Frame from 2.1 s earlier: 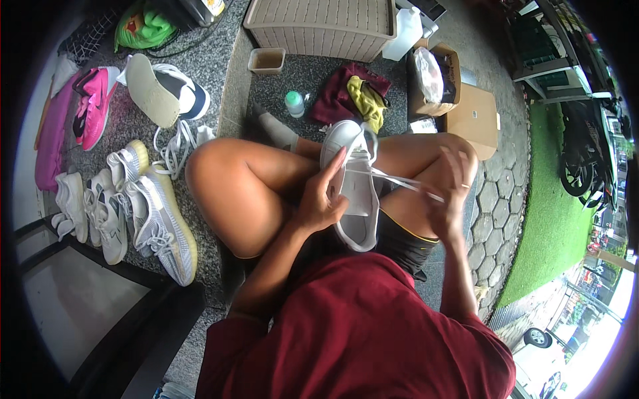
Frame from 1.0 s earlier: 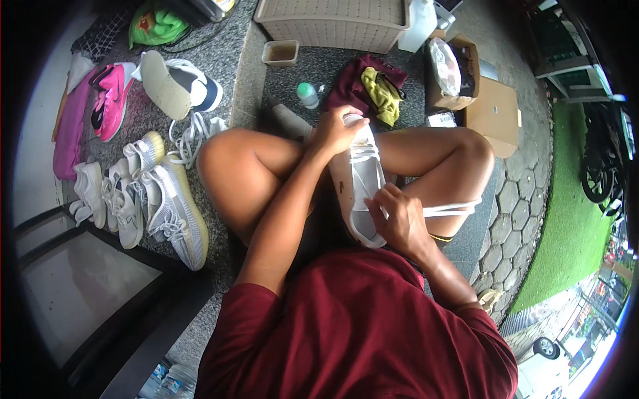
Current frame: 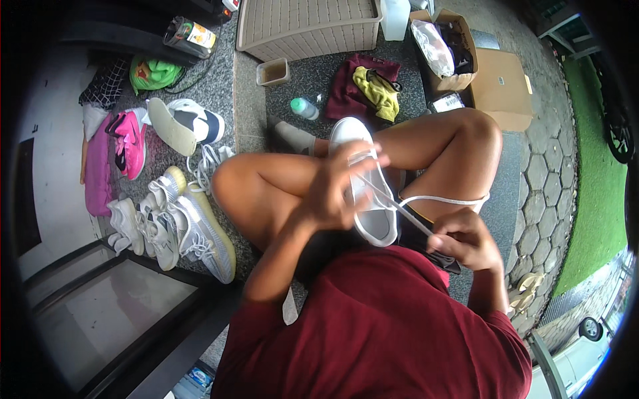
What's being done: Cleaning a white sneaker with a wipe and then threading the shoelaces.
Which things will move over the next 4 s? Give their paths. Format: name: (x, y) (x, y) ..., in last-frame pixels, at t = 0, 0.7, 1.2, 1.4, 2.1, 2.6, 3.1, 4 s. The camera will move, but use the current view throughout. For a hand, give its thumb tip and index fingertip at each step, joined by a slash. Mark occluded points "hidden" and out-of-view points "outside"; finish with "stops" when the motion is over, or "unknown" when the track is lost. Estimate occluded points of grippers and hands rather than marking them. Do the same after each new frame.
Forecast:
white shoelace: (399, 207) (410, 123) (385, 152) (381, 153) (301, 191) (279, 195) (438, 167) (360, 192)
left hand: (371, 174)/(378, 160) (362, 166)/(363, 159) (369, 172)/(366, 164) (369, 173)/(367, 166) (191, 231)/(190, 231) (205, 276)/(214, 274) (376, 206)/(373, 194) (334, 215)/(344, 209)
right hand: (429, 241)/(437, 249) (414, 154)/(408, 151) (381, 160)/(376, 158) (376, 166)/(372, 164) (382, 176)/(388, 176) (369, 187)/(372, 146) (554, 144)/(540, 163) (451, 174)/(456, 146)

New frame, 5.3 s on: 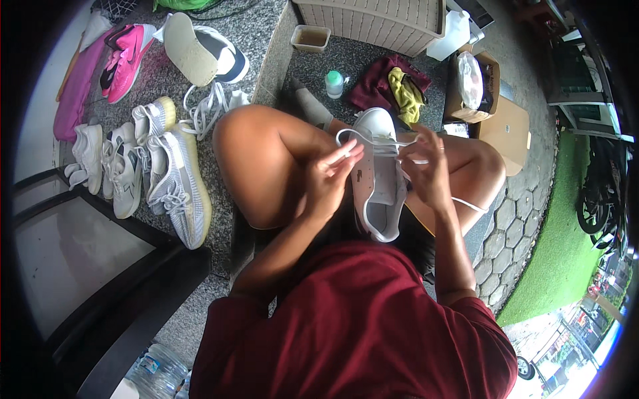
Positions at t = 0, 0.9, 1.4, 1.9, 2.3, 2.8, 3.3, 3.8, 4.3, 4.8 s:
white shoelace: (374, 145) (368, 141) (371, 143) (418, 170) (440, 192) (406, 189) (388, 195) (392, 200) (407, 183) (404, 181)
left hand: (356, 160)/(356, 142) (371, 161)/(376, 146) (383, 190)/(370, 148) (364, 190)/(364, 143) (362, 189)/(367, 149) (379, 178)/(397, 144) (371, 200)/(371, 179) (373, 202)/(377, 197) (370, 193)/(378, 195) (369, 193)/(376, 194)
right hand: (411, 158)/(407, 154) (381, 172)/(376, 159) (379, 176)/(377, 161) (439, 195)/(441, 191) (512, 227)/(513, 233) (402, 196)/(406, 193) (386, 211)/(393, 211) (394, 212)/(391, 217) (421, 186)/(419, 194) (421, 187)/(421, 194)

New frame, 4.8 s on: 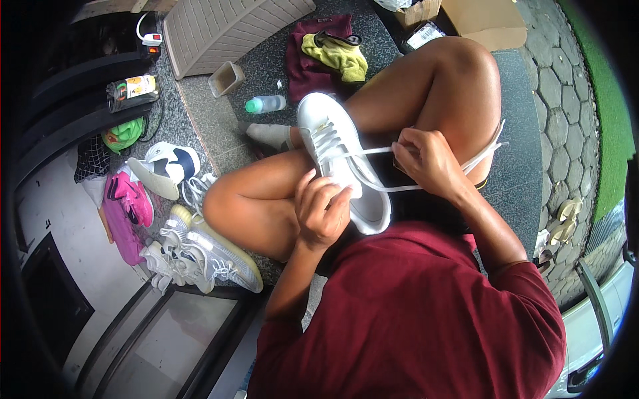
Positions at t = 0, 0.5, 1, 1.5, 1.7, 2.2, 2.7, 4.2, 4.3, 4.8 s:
white shoelace: (377, 152) (379, 154) (382, 168) (436, 125) (410, 101) (395, 121) (390, 133) (349, 149) (354, 146) (356, 144)
left hand: (345, 189)/(350, 188) (344, 190)/(351, 188) (345, 190)/(352, 185) (335, 136)/(338, 127) (338, 147)/(336, 138) (353, 168)/(349, 156) (355, 166)/(351, 154) (337, 187)/(326, 174) (354, 169)/(346, 160) (354, 166)/(349, 162)
right hand: (399, 146)/(407, 151) (400, 150)/(409, 154) (406, 167)/(420, 179) (592, 154)/(579, 173) (497, 120)/(487, 110) (364, 148)/(361, 146) (367, 153)/(366, 150) (367, 138)/(364, 140) (369, 134)/(363, 142) (363, 173)/(360, 148)

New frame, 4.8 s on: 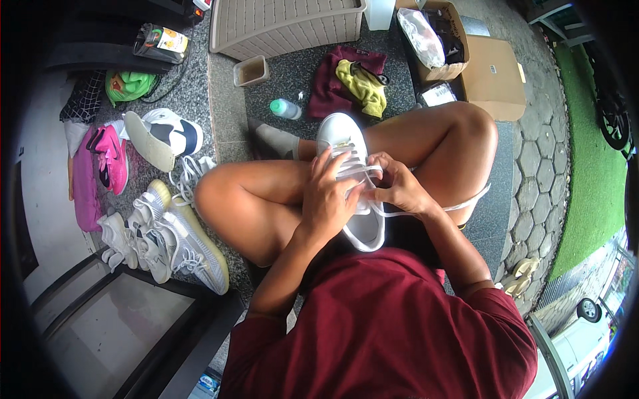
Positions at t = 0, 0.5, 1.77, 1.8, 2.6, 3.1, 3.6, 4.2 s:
white shoelace: (365, 171) (355, 190) (355, 221) (353, 224) (350, 164) (328, 158) (324, 153) (327, 160)
left hand: (358, 189)/(354, 184) (350, 215)/(348, 210) (326, 226)/(339, 211) (328, 227)/(342, 208) (306, 210)/(308, 193) (323, 182)/(311, 155) (339, 176)/(320, 150) (344, 182)/(338, 159)
right hand: (365, 198)/(367, 175) (369, 190)/(366, 168) (409, 180)/(399, 151) (383, 193)/(367, 166) (382, 121)/(386, 115) (366, 165)/(359, 163) (359, 185)/(351, 175) (356, 187)/(350, 178)

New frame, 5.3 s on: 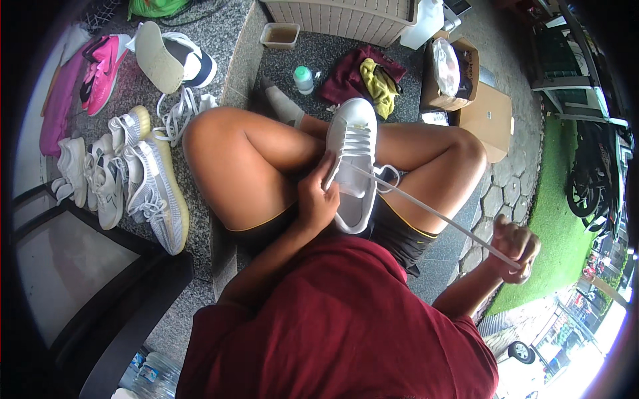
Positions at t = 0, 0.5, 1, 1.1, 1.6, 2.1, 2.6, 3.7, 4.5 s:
white leather sneaker: (352, 164) (369, 176) (359, 170) (362, 171) (342, 204) (335, 202) (334, 196) (336, 197) (341, 196)
white shoelace: (424, 207) (436, 189) (426, 188) (425, 193) (404, 181) (358, 186) (359, 189) (354, 180) (358, 181)
left hand: (329, 181)/(330, 152) (359, 150)/(375, 130) (349, 164)/(339, 119) (350, 164)/(351, 125) (333, 174)/(336, 167) (330, 179)/(335, 170) (346, 172)/(354, 165) (349, 167)/(358, 161) (355, 164)/(363, 157)
right hand: (515, 275)/(517, 268) (554, 240)/(543, 251) (496, 162)/(486, 166) (488, 158)/(477, 162) (463, 170)/(459, 166) (367, 184)/(369, 179) (364, 184)/(365, 179) (354, 186)/(357, 178) (359, 185)/(364, 172)

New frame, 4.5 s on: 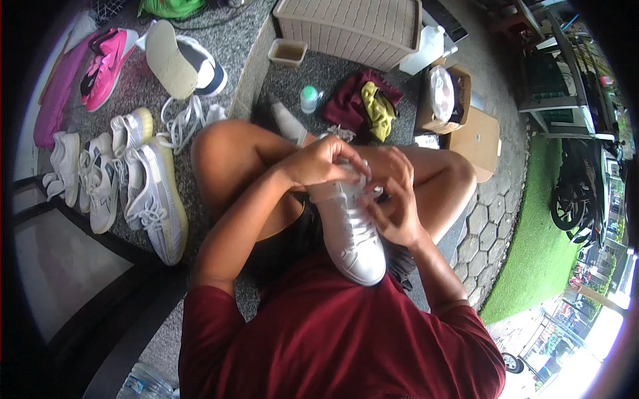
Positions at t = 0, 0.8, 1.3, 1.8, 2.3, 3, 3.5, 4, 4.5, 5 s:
white leather sneaker: (347, 213) (343, 218) (346, 227) (352, 234) (356, 222) (356, 216) (356, 214) (380, 211) (390, 206) (379, 210)
white shoelace: (361, 199) (348, 199) (363, 229) (404, 248) (390, 225) (355, 217) (347, 209) (360, 207) (356, 226) (444, 215)
left hand: (360, 184)/(366, 177) (355, 184)/(367, 176) (338, 184)/(355, 166) (316, 244)/(330, 216) (343, 213)/(348, 185) (344, 208)/(350, 200) (330, 203)/(335, 199) (348, 214)/(360, 202) (328, 193)/(346, 179) (374, 200)/(384, 176)
right hand: (362, 203)/(367, 192) (350, 202)/(346, 178) (324, 195)/(324, 190) (150, 283)/(110, 297) (232, 268)/(217, 229) (365, 202)/(362, 197) (366, 201)/(362, 199) (379, 186)/(368, 176) (424, 237)/(416, 234) (526, 233)/(521, 231)

